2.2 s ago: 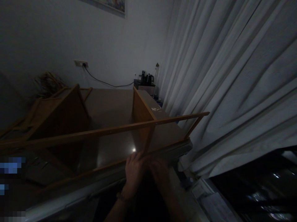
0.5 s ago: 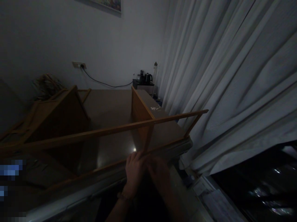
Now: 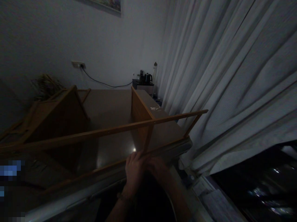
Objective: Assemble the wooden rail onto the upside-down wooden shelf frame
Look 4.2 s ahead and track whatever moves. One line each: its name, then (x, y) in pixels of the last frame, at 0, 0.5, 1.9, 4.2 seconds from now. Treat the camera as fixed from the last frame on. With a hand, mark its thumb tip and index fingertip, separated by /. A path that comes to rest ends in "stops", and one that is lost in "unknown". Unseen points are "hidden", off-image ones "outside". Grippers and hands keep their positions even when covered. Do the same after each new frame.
right hand: (148, 167)/(146, 164) (149, 162)/(147, 162) (158, 161)/(154, 167) unknown

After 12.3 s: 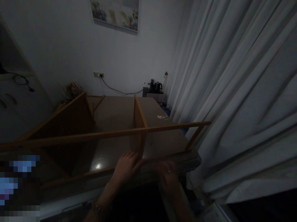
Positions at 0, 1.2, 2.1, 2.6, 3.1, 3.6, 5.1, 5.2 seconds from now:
right hand: (160, 170)/(155, 169) (144, 176)/(138, 174) (146, 174)/(140, 174) (147, 171)/(142, 170) (145, 173)/(140, 172) (145, 173)/(140, 172) (144, 173)/(146, 170) (144, 174)/(145, 168)

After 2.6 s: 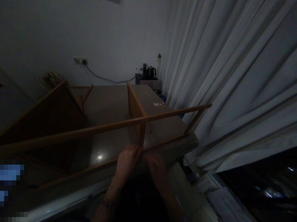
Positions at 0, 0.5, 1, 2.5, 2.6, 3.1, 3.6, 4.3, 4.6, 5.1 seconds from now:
right hand: (149, 158)/(144, 158) (148, 160)/(142, 160) (148, 160)/(142, 160) (146, 160)/(148, 157) (147, 161)/(146, 155) (144, 161)/(142, 161) (143, 164)/(141, 163) (147, 162)/(144, 158) (146, 163)/(145, 163) (147, 161)/(147, 159)

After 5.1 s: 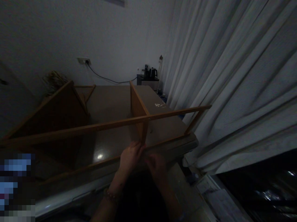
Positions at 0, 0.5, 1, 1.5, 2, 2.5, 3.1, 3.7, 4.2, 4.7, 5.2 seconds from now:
left hand: (144, 146)/(143, 147) (144, 146)/(143, 148) (144, 146)/(143, 148) (145, 146)/(143, 148) (144, 146)/(142, 148) (143, 152)/(144, 146) stops
right hand: (148, 159)/(148, 157) (146, 161)/(143, 161) (146, 163)/(142, 158) (147, 159)/(142, 155) (147, 160)/(146, 160) (148, 163)/(144, 159) (148, 162)/(145, 157) (149, 161)/(145, 154) stops

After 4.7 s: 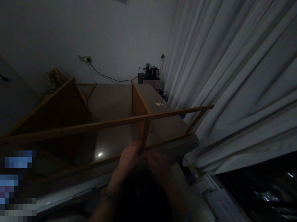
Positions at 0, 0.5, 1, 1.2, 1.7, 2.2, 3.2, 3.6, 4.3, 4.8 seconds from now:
right hand: (150, 160)/(146, 153) (149, 160)/(146, 152) (148, 161)/(144, 160) (146, 162)/(144, 159) (147, 163)/(144, 158) (146, 162)/(144, 158) (149, 158)/(146, 157) (148, 161)/(147, 158) (149, 158)/(147, 162) (148, 160)/(143, 157)

